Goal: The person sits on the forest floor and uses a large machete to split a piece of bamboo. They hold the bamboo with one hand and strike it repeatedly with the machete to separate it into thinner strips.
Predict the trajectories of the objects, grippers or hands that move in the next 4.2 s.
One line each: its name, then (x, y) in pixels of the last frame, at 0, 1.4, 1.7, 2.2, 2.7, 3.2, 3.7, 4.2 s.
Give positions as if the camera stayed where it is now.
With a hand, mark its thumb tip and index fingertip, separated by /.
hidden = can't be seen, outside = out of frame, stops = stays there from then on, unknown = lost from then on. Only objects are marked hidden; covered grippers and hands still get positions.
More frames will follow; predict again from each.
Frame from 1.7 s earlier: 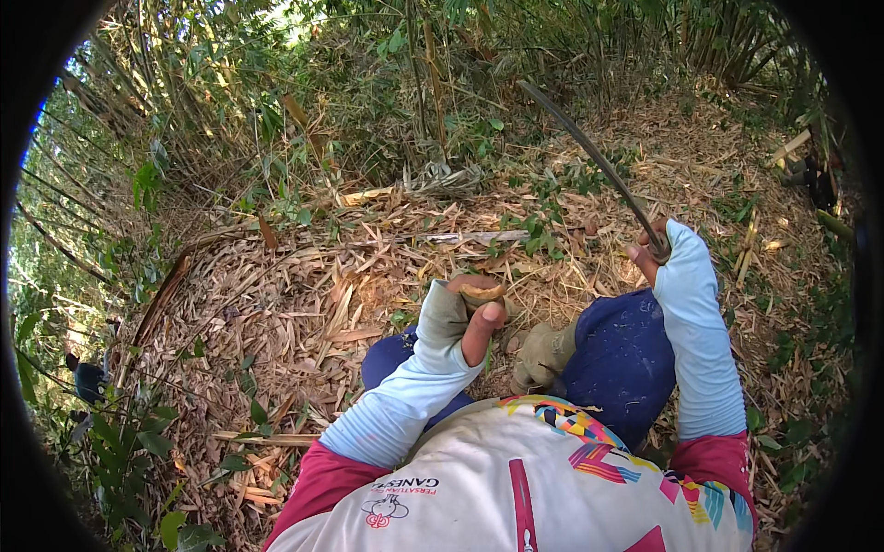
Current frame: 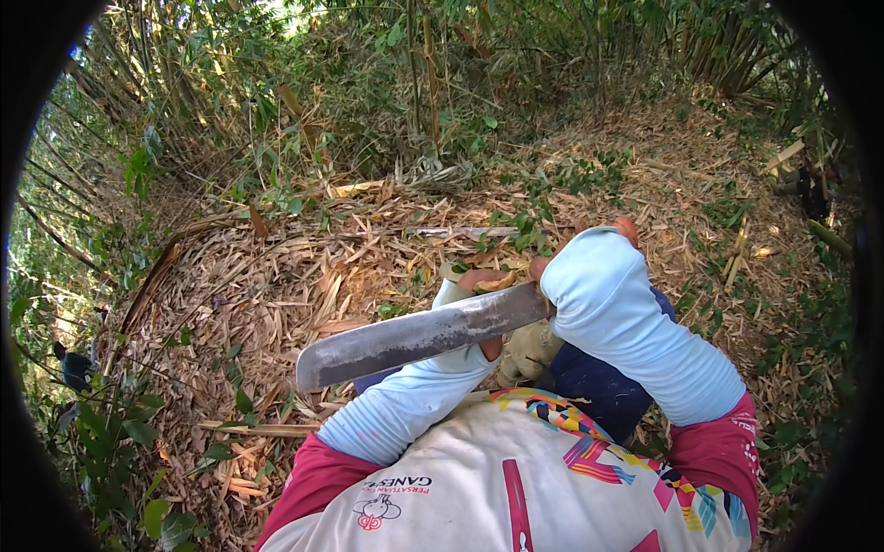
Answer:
large steel machete: (435, 333) (429, 342) (434, 344) (439, 342) (557, 161) (439, 342) stops
split bamboo piece: (495, 283) (488, 287) (492, 287) (496, 276) (465, 273) (484, 283) (487, 286) (493, 283)
left hand: (499, 308)/(493, 274) (500, 301)/(492, 274) (506, 312)/(495, 277) (506, 295)/(502, 274) (470, 291)/(472, 260) (493, 299)/(486, 267) (504, 300)/(494, 270) (512, 301)/(497, 274)
right hand: (549, 288)/(550, 277) (542, 295)/(554, 287) (549, 296)/(548, 284) (554, 278)/(543, 261) (632, 221)/(637, 213) (555, 296)/(553, 284) (544, 291)/(550, 287) (554, 292)/(548, 279)

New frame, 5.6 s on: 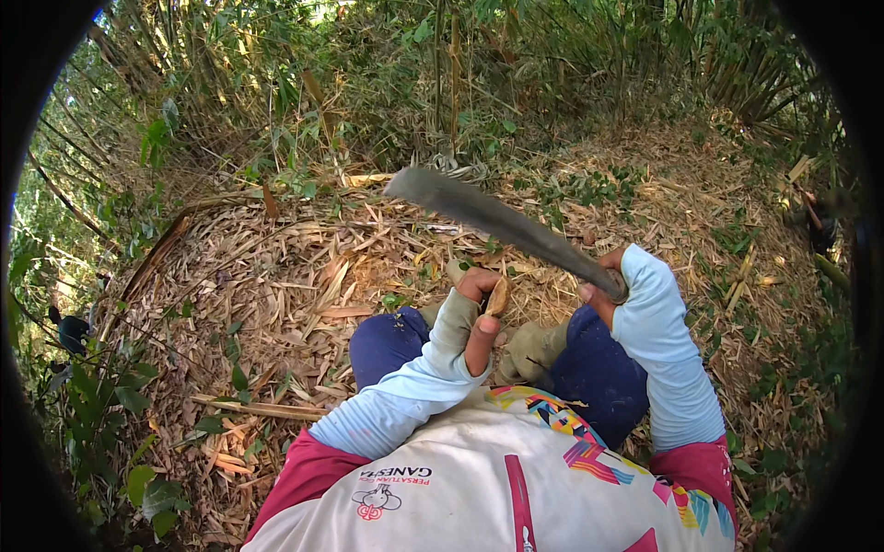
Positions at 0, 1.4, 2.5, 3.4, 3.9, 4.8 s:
large steel machete: (514, 229) (440, 390) (447, 377) (454, 396) (474, 377) (454, 377)
split bamboo piece: (497, 297) (498, 311) (515, 312) (515, 325) (511, 318) (503, 321)
left hand: (497, 315)/(505, 282) (502, 343)/(492, 284) (534, 340)/(517, 301) (526, 348)/(514, 315) (517, 342)/(519, 308) (510, 344)/(510, 309)
right hand: (592, 293)/(605, 272) (572, 355)/(567, 336) (586, 351)/(572, 327) (570, 343)/(566, 332) (591, 325)/(583, 314) (576, 347)/(574, 328)

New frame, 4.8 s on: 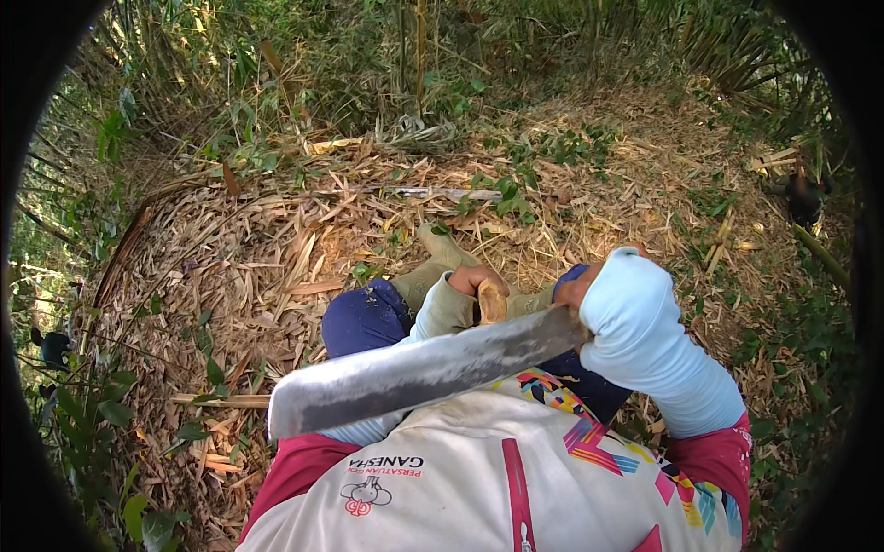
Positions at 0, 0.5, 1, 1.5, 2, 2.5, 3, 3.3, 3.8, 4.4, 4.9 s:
large steel machete: (439, 367) (426, 388) (423, 388) (440, 393) (492, 333) (458, 376) (441, 369) (435, 383) (434, 385) (451, 375) (483, 333)
split bamboo piece: (492, 301) (492, 312) (495, 312) (494, 318) (500, 296) (492, 291) (497, 301) (500, 307) (505, 309) (511, 304) (517, 292)
left hand: (502, 327)/(498, 285) (497, 354)/(494, 294) (508, 349)/(494, 302) (496, 337)/(501, 321) (506, 320)/(504, 310) (499, 325)/(498, 280) (506, 333)/(497, 285) (507, 335)/(500, 292) (512, 339)/(505, 297) (512, 335)/(509, 296) (524, 318)/(524, 308)
right hand: (574, 328)/(571, 307) (554, 340)/(557, 329) (564, 345)/(552, 327) (572, 333)/(558, 315) (614, 291)/(596, 263) (590, 325)/(580, 307) (574, 337)/(569, 319) (576, 348)/(557, 322) (575, 349)/(558, 325) (586, 332)/(581, 318) (608, 306)/(598, 286)

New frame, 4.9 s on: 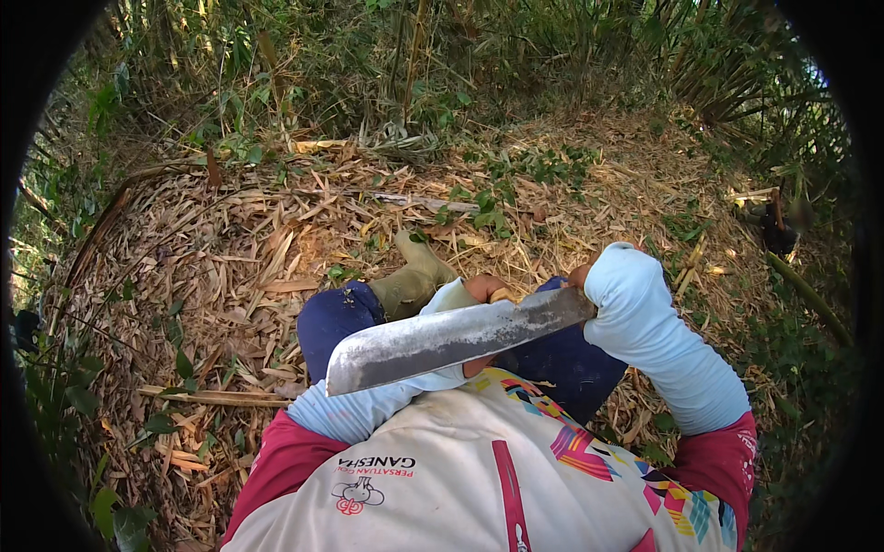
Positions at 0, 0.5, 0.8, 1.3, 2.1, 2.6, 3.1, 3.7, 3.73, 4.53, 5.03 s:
large steel machete: (467, 334) (439, 378) (458, 374) (581, 181) (527, 204) (435, 351) (414, 351) (414, 355) (414, 355) (420, 368) (429, 356)
split bamboo piece: (503, 295) (507, 316) (506, 316) (462, 319) (441, 260) (463, 274) (483, 278) (485, 283) (485, 283) (488, 291) (492, 277)
left hand: (509, 320)/(508, 311) (505, 336)/(512, 325) (504, 325)/(510, 327) (487, 337)/(469, 321) (455, 280)/(452, 240) (487, 300)/(482, 267) (497, 294)/(489, 275) (501, 301)/(492, 281) (501, 301)/(492, 281) (507, 293)/(497, 288) (482, 245)/(493, 254)
right hand: (588, 313)/(579, 293) (570, 334)/(551, 313) (579, 315)/(558, 290) (628, 248)/(635, 240) (582, 277)/(594, 263) (561, 320)/(546, 296) (542, 311)/(535, 293) (541, 311)/(532, 294) (539, 312)/(533, 294) (541, 314)/(529, 297) (548, 301)/(533, 271)

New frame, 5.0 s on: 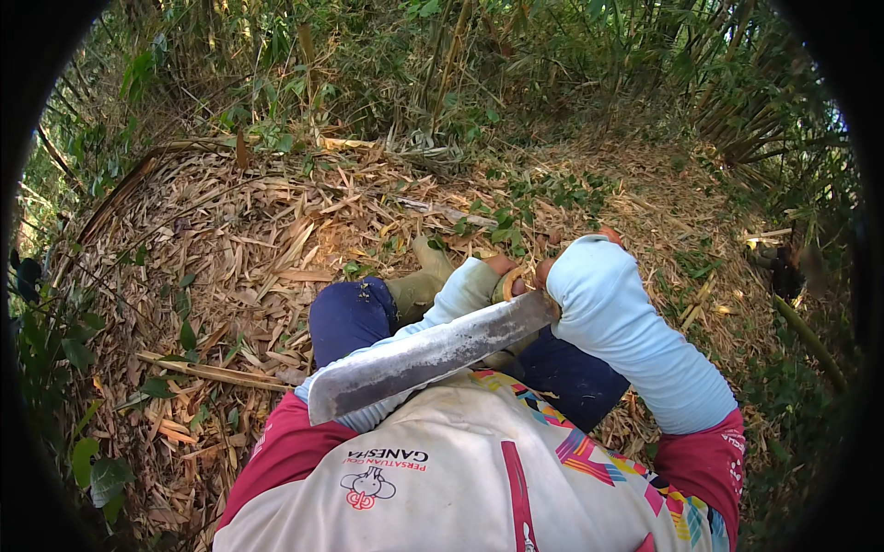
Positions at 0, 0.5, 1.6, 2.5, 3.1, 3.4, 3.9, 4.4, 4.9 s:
large steel machete: (442, 351) (564, 150) (422, 369) (424, 376) (433, 373) (450, 358) (612, 180) (598, 229) (578, 236)
split bamboo piece: (510, 283) (503, 365) (493, 309) (499, 313) (506, 310) (510, 305) (503, 330) (505, 284) (463, 276)
left hand: (504, 251)/(514, 261) (510, 331)/(508, 338) (508, 303)/(496, 298) (512, 309)/(500, 307) (509, 304)/(505, 306) (513, 310)/(509, 305) (509, 301)/(502, 303) (507, 284)/(503, 277) (481, 277)/(472, 275)
right hand: (561, 310)/(550, 281) (637, 235)/(637, 229) (552, 343)/(543, 323) (544, 342)/(539, 326) (554, 334)/(549, 322) (572, 325)/(558, 310) (650, 253)/(652, 248) (632, 298)/(645, 293) (616, 304)/(622, 300)

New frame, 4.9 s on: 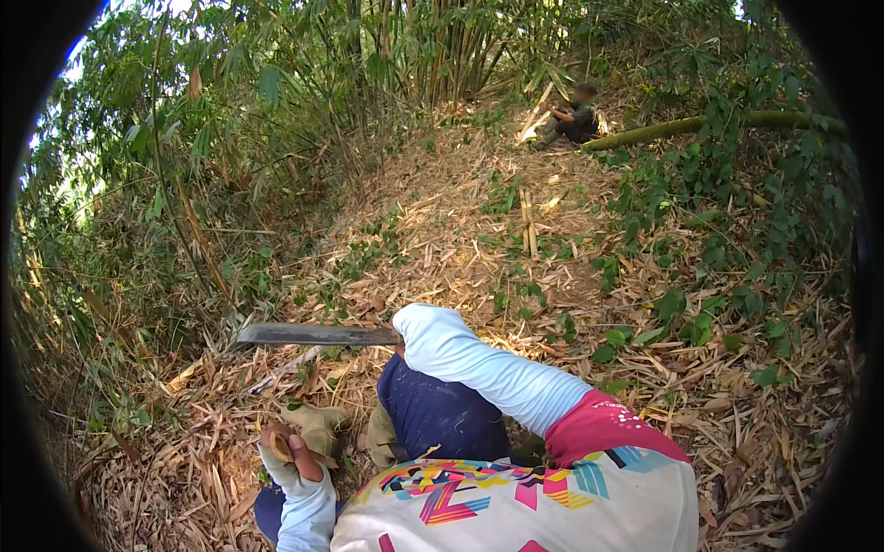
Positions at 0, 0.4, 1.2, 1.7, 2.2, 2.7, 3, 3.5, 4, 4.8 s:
large steel machete: (329, 335) (342, 325) (335, 335) (337, 336) (335, 337) (337, 327) (296, 313) (322, 533) (318, 531) (332, 521)
split bamboo piece: (280, 446) (293, 452) (286, 457) (285, 455) (283, 454) (291, 452) (294, 453) (309, 459) (331, 454) (339, 443)
left hand: (290, 435)/(286, 439) (310, 441)/(298, 447) (306, 446)/(295, 451) (304, 443)/(294, 450) (304, 446)/(293, 442) (311, 466)/(295, 440) (307, 471)/(298, 437) (326, 481)/(313, 447) (339, 457)/(327, 450) (350, 453)/(334, 439)
right hand: (405, 346)/(408, 337) (419, 339)/(420, 332) (408, 344)/(414, 340) (409, 342)/(415, 337) (410, 344)/(417, 338) (409, 334)/(414, 328) (373, 371)/(377, 350) (367, 450)/(356, 441) (350, 446)/(354, 440) (372, 435)/(364, 427)

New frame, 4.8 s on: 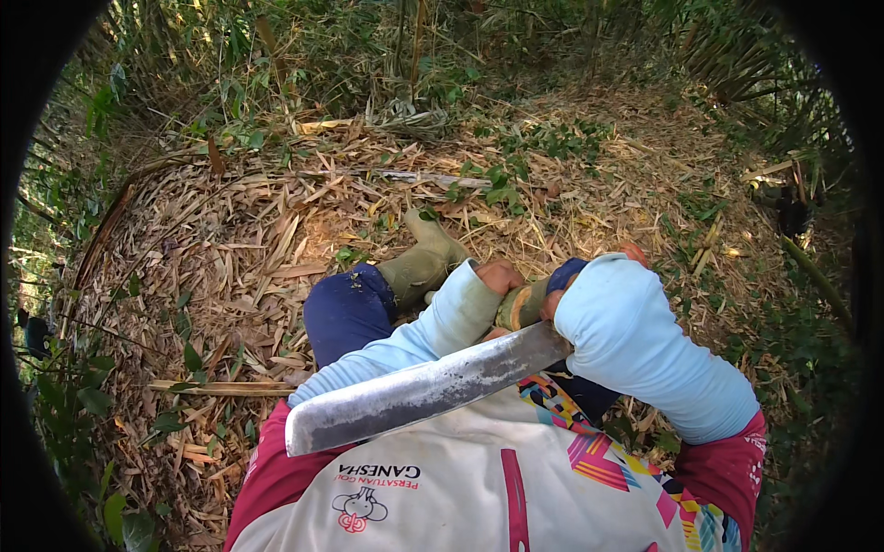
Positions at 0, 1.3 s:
left hand: (522, 329)/(513, 300) (521, 330)/(528, 310)
right hand: (571, 335)/(571, 321) (577, 360)/(576, 338)

